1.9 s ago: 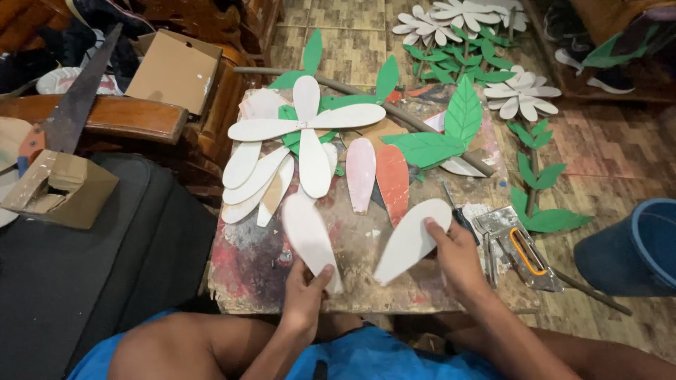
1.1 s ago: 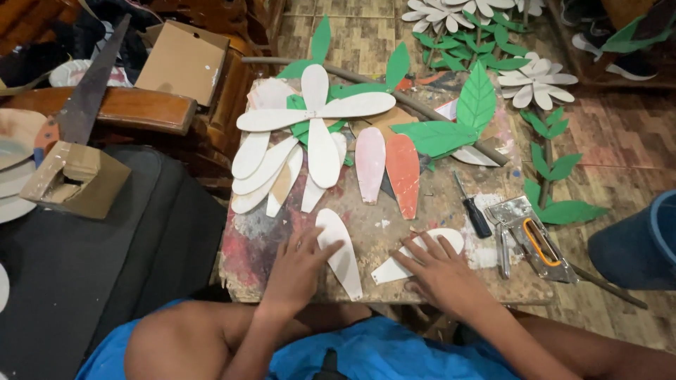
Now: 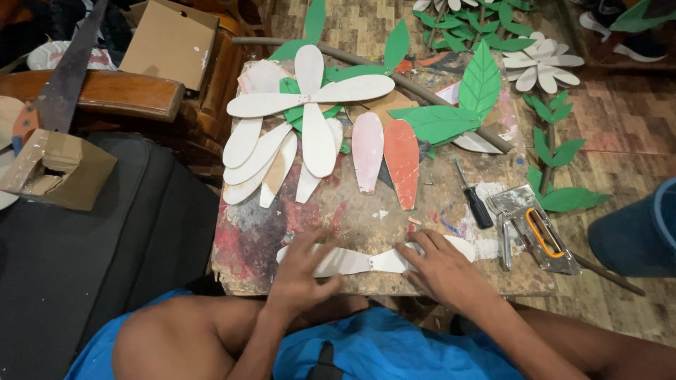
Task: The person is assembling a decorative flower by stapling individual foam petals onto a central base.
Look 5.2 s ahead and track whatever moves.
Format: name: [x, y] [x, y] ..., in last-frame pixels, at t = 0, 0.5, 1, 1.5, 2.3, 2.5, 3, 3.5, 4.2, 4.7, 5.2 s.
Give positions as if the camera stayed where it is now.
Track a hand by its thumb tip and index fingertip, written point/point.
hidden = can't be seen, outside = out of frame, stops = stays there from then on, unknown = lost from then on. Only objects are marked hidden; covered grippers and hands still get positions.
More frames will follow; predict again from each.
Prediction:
white foam petal with tan back: [325, 261] [322, 260] [327, 260] [328, 258] [312, 263] [313, 262] [316, 263] [318, 266] [311, 266] stops
left hand: [341, 277]/[343, 237] [280, 280]/[277, 275] [311, 257]/[310, 256] [340, 237]/[336, 203] [356, 270]/[356, 252] [356, 271]/[356, 253] [360, 272]/[359, 257] [361, 272]/[362, 258] stops
right hand: [407, 273]/[398, 245] [406, 273]/[398, 245] [402, 272]/[396, 242] [402, 272]/[398, 241] [405, 272]/[406, 241] [400, 274]/[405, 245] [395, 277]/[397, 251] [396, 280]/[395, 253] [394, 280]/[382, 254] [395, 276]/[386, 255] [393, 279]/[384, 248]

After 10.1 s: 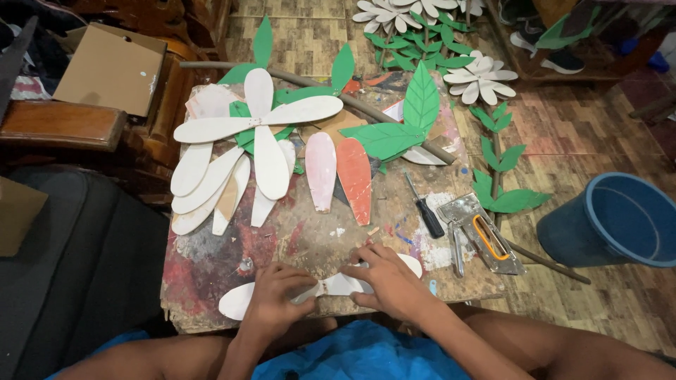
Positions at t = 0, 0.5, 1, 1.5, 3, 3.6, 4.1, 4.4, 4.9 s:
white foam petal with tan back: [266, 298] [265, 297] [265, 297] [265, 296] [258, 298] [265, 299] [256, 299] [278, 326] [269, 345]
white foam petal with orange stripe on back: [375, 275] [364, 276] [364, 276] [364, 276] [364, 276] [364, 276] [374, 254] [343, 211] [298, 199]
metal staple gun with orange grip: [481, 234] [481, 234] [468, 227] [464, 233] [345, 281] [435, 243] [473, 232] stops
left hand: [315, 300]/[317, 284] [317, 297]/[318, 288] [312, 293]/[317, 284] [311, 295]/[315, 277] [309, 291]/[315, 282] [327, 301]/[321, 278] [317, 286]/[314, 264] [304, 276]/[310, 260] [286, 273]/[305, 263]
right hand: [354, 297]/[341, 272] [355, 290]/[346, 260] [451, 260]/[491, 262] [480, 261]/[479, 256] [345, 298]/[382, 286] [450, 260]/[463, 247] [461, 247]/[504, 242] [458, 245]/[494, 237] [456, 248]/[490, 244]

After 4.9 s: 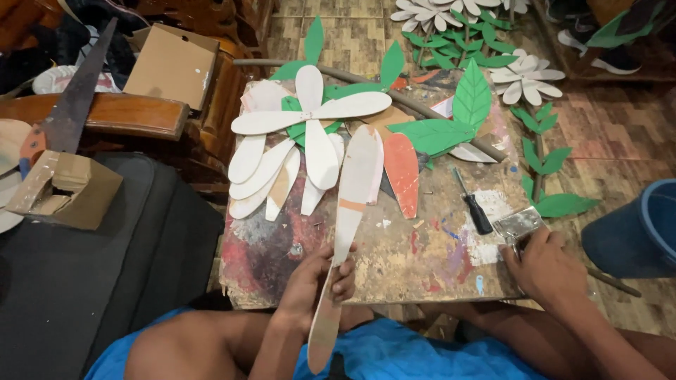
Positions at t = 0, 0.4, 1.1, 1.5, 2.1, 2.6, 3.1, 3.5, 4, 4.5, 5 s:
white foam petal with tan back: [324, 322] [325, 325] [333, 323] [337, 326] [351, 320] [396, 318] [424, 275] [436, 276] [437, 270] stops
white foam petal with orange stripe on back: [355, 188] [350, 188] [351, 192] [345, 194] [331, 195] [332, 211] [309, 237] [307, 261] [306, 267] [307, 269] [311, 277]
metal staple gun with orange grip: [524, 230] [522, 231] [523, 230] [523, 230] [513, 236] [432, 286] [418, 291] [413, 301] [414, 301] stops
left hand: [340, 257]/[358, 249] [334, 249]/[360, 250] [333, 248]/[359, 252] [327, 246]/[361, 250] [329, 249]/[348, 244] [356, 263]/[362, 255] [363, 269]/[357, 287] [373, 279]/[368, 269] [374, 279]/[357, 261] [375, 281]/[361, 266] [375, 287]/[345, 264]
right hand: [502, 246]/[538, 244] [501, 248]/[537, 245] [501, 248]/[536, 244] [501, 246]/[534, 245] [516, 232]/[521, 255] [450, 309]/[431, 278] [452, 322]/[435, 297] [445, 335]/[427, 296] [443, 331]/[426, 294] [436, 331]/[432, 298] [432, 326]/[440, 304]

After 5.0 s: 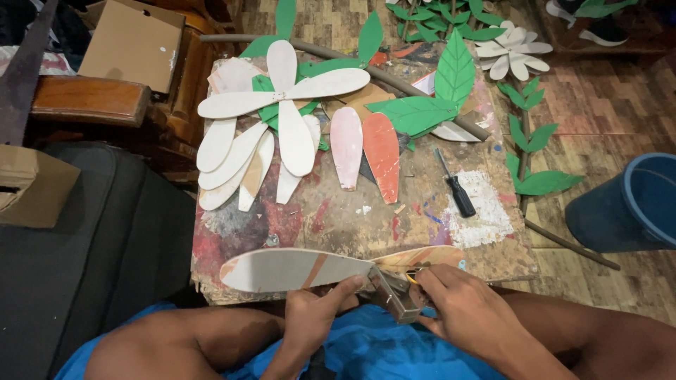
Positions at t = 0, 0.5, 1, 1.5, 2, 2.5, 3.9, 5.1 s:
white foam petal with tan back: [420, 258] [424, 260] [428, 262] [431, 262] [433, 263] [419, 252] [395, 332] [412, 313]
white foam petal with orange stripe on back: [292, 269] [298, 260] [301, 262] [303, 261] [304, 260] [290, 253] [288, 244] [289, 238]
metal staple gun with orange grip: [401, 294] [405, 293] [407, 296] [408, 295] [409, 295] [418, 283] [503, 218] [519, 248]
left hand: [357, 279]/[326, 255] [352, 275]/[333, 252] [355, 277]/[339, 254] [358, 278]/[352, 270] [356, 275]/[341, 254] [343, 266]/[346, 266] [318, 278]/[337, 276] [351, 281]/[348, 277]
right hand: [417, 315]/[424, 294] [418, 311]/[428, 298] [415, 293]/[432, 290] [420, 291]/[433, 288] [418, 292]/[433, 288] [431, 304]/[440, 279] [481, 222]/[529, 227] [405, 305]/[418, 319]

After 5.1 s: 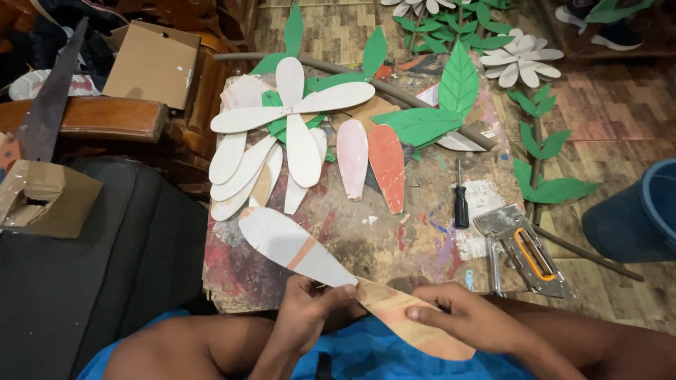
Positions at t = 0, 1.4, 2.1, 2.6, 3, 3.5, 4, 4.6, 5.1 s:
white foam petal with tan back: [414, 320] [420, 282] [420, 279] [427, 280] [424, 281] [427, 282] [425, 280] [413, 282] [325, 324]
white foam petal with orange stripe on back: [294, 246] [311, 283] [306, 286] [302, 287] [300, 289] [303, 287] [303, 287] [304, 287] [401, 210]
black-handled screwdriver: [461, 197] [459, 194] [507, 234] [381, 267] [364, 282] [378, 272] [373, 273] [416, 232] hidden
left hand: [354, 288]/[351, 284] [361, 294]/[365, 290] [367, 290]/[365, 279] [362, 295]/[361, 280] [365, 298]/[352, 289] [367, 297]/[354, 288] [368, 299]/[353, 288] [369, 301]/[363, 279] [350, 272]/[351, 272]
right hand: [406, 313]/[420, 327] [452, 222]/[470, 209] [497, 211]/[477, 230] [375, 246]/[384, 277] [372, 259]/[381, 285] [367, 262]/[378, 287] [363, 259]/[375, 287] [408, 220]/[405, 229] [484, 183]/[480, 184]

